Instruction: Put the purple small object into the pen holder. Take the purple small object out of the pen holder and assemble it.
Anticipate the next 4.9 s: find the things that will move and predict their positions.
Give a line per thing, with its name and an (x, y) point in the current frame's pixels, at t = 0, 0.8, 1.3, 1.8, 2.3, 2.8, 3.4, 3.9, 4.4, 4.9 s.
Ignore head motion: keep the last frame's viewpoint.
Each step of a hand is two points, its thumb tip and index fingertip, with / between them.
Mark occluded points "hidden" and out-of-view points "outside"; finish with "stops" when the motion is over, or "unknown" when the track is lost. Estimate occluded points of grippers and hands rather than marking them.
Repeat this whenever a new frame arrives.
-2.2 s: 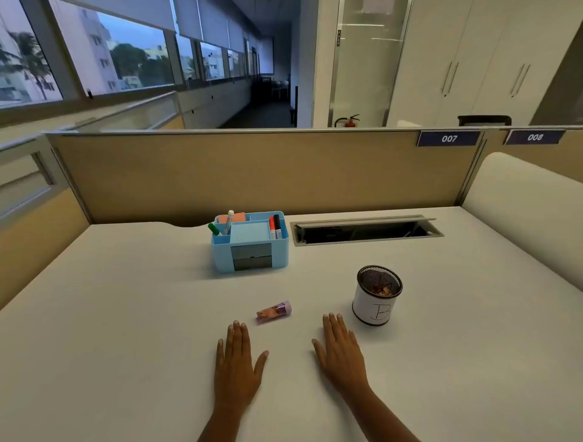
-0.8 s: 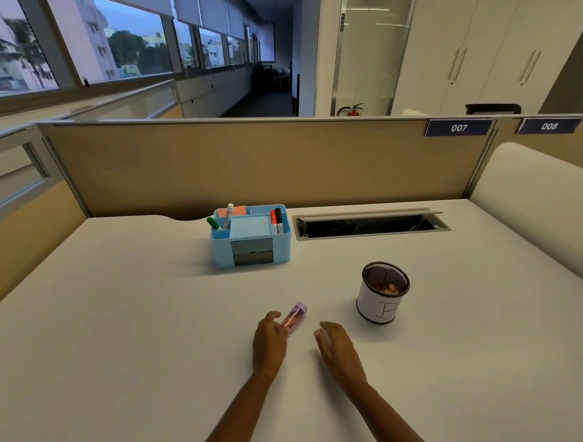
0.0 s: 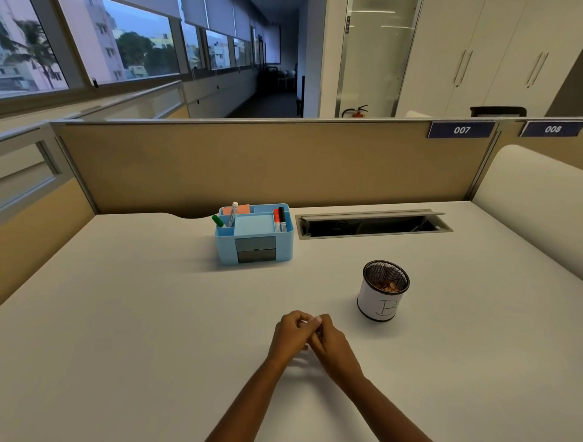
translucent purple sharpener tube: hidden (343, 311) (396, 268) (405, 266) (402, 267) (402, 268) (375, 265) (314, 296) (263, 299) (287, 314)
small purple sharpener cap: hidden (295, 323) (289, 320) (283, 317) (283, 317) (283, 317) (283, 317) (283, 317) (297, 308) (311, 298)
left hand: (318, 315)/(315, 318) (296, 324)/(294, 312) (327, 315)/(310, 288) (394, 288)/(359, 259) (397, 287)/(365, 261) (397, 287)/(367, 262) (354, 261)/(352, 256) (315, 287)/(317, 292) (267, 305)/(257, 297) (291, 321)/(286, 306)
right hand: (306, 323)/(310, 328) (338, 313)/(342, 307) (391, 270)/(392, 261) (394, 270)/(403, 262) (402, 266)/(404, 254) (402, 263)/(405, 254) (381, 267)/(385, 260) (317, 304)/(323, 305) (293, 326)/(281, 319) (305, 298)/(306, 292)

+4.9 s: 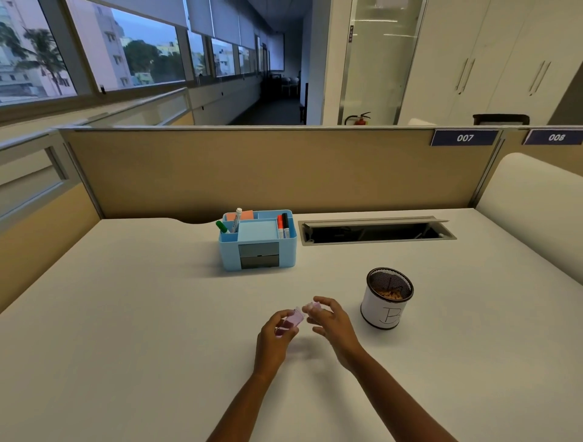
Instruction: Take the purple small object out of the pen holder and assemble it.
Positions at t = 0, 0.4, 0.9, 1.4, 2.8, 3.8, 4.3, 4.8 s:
translucent purple sharpener tube: (291, 321) (298, 322) (297, 321) (303, 321) (307, 322) (308, 318) stops
small purple sharpener cap: (315, 305) (314, 308) (316, 311) (328, 300) (319, 311) (319, 305) stops
left hand: (295, 328)/(289, 312) (300, 330)/(294, 313) (302, 326)/(297, 307) (306, 326)/(302, 307) (314, 326)/(307, 308) (315, 322)/(307, 304) stops
right hand: (309, 305)/(310, 299) (307, 309)/(303, 299) (309, 315)/(308, 303) (319, 304)/(319, 294) (311, 303)/(320, 304) (323, 300)/(321, 287) (326, 304)/(320, 297) (321, 306)/(324, 298)

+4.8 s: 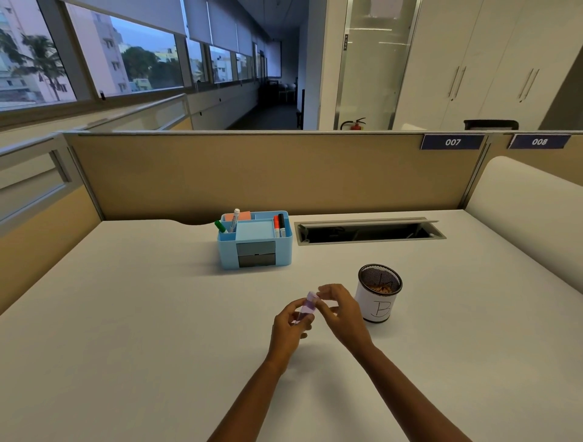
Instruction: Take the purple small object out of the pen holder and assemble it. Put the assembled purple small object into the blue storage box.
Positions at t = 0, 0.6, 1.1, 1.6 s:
translucent purple sharpener tube: (304, 311) (308, 314) (298, 304) (282, 256)
small purple sharpener cap: (312, 298) (308, 297) (288, 295) (271, 251)
left hand: (311, 313)/(303, 299) (310, 308)/(306, 300) (299, 305)/(297, 301) (273, 300)/(257, 285)
right hand: (314, 298)/(317, 291) (297, 330)/(306, 285) (295, 305)/(297, 291) (276, 259)/(281, 247)

